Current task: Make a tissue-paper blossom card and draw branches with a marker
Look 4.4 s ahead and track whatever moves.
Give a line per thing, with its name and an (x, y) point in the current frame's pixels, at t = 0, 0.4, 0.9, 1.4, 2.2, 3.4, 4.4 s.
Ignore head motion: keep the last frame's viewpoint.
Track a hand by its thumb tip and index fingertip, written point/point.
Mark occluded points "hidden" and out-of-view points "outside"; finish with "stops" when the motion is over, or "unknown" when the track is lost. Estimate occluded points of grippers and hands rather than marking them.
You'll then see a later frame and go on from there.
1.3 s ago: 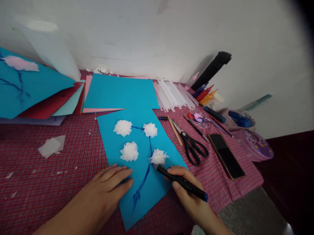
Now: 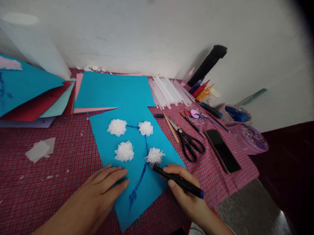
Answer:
black marker with blue end: (177, 180) (177, 179) (174, 179) (177, 181) (179, 180) (149, 110) (136, 107)
right hand: (170, 179)/(166, 172) (171, 180)/(166, 172) (170, 181)/(164, 172) (171, 182)/(165, 175) (173, 180)/(168, 174) (143, 111)/(143, 113) (132, 107)/(134, 109)

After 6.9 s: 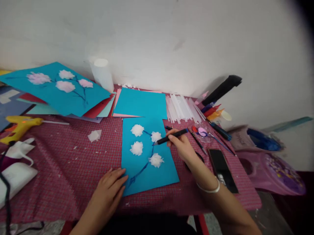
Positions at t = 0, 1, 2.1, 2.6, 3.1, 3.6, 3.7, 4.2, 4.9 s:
black marker with blue end: (172, 136) (160, 134) (159, 173) (156, 172) (154, 168) (154, 167) (154, 167) (154, 168) (151, 169)
left hand: (122, 186)/(128, 178) (119, 184)/(126, 178) (120, 185)/(127, 177) (120, 185)/(127, 177) (121, 184)/(127, 177) (120, 184)/(127, 176) (120, 184)/(127, 176) (120, 184)/(127, 177) (120, 191)/(126, 184)
right hand: (168, 136)/(167, 136) (156, 132)/(154, 132) (154, 173)/(150, 165) (152, 172)/(147, 164) (151, 170)/(145, 162) (150, 169)/(145, 160) (150, 169)/(145, 161) (151, 169)/(145, 161) (145, 167)/(143, 163)

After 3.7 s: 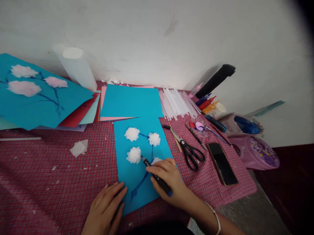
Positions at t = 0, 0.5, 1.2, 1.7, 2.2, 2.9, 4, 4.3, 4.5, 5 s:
black marker with blue end: (157, 176) (158, 177) (154, 179) (155, 183) (162, 204) (159, 130) (170, 134) (173, 133) (175, 131) (177, 130)
left hand: (119, 202)/(127, 190) (120, 202)/(127, 191) (121, 211)/(127, 202) (136, 223)/(143, 218) (135, 219)/(141, 218) (115, 208)/(123, 198) (118, 208)/(124, 200) (120, 212)/(124, 200) (113, 218)/(122, 207) (115, 216)/(122, 209)
right hand: (153, 179)/(146, 171) (153, 179)/(146, 172) (147, 178)/(144, 174) (149, 181)/(145, 178) (157, 201)/(152, 196) (155, 131)/(154, 131) (170, 132)/(166, 132) (174, 130)/(170, 130) (175, 128)/(172, 129) (178, 127)/(175, 127)

